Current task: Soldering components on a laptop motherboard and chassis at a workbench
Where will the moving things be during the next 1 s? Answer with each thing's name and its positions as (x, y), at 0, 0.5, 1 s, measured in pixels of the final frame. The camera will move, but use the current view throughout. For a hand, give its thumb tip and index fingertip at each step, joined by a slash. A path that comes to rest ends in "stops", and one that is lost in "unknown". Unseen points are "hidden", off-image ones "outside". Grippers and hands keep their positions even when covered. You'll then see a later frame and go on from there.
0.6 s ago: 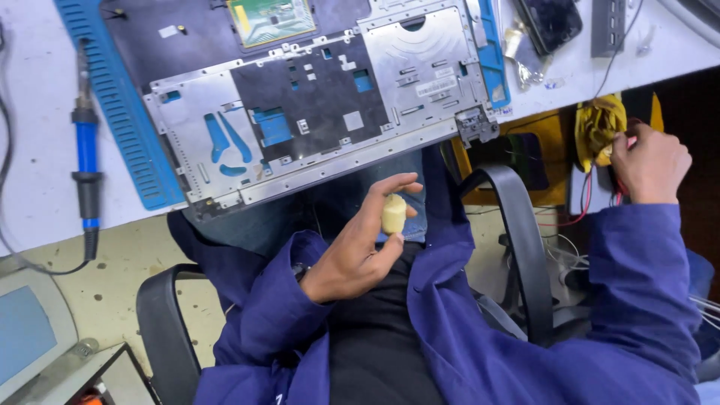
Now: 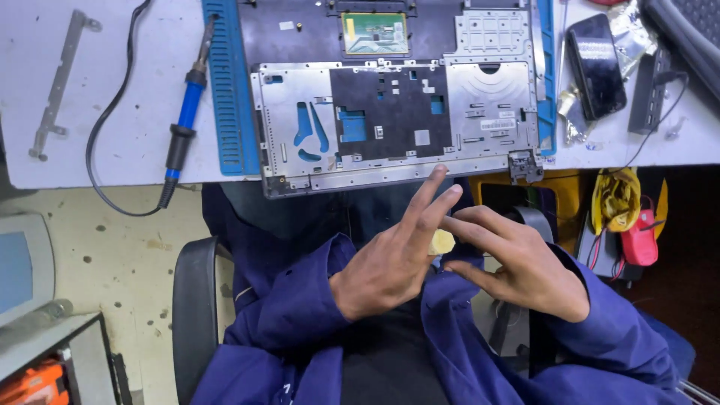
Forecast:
pale yellow cylindrical piece: (441, 242) (463, 240) (441, 237)
left hand: (437, 251)/(456, 191) (450, 243)/(468, 218) (438, 254)/(442, 203)
right hand: (447, 271)/(439, 222) (473, 252)/(465, 222) (471, 245)/(445, 236)

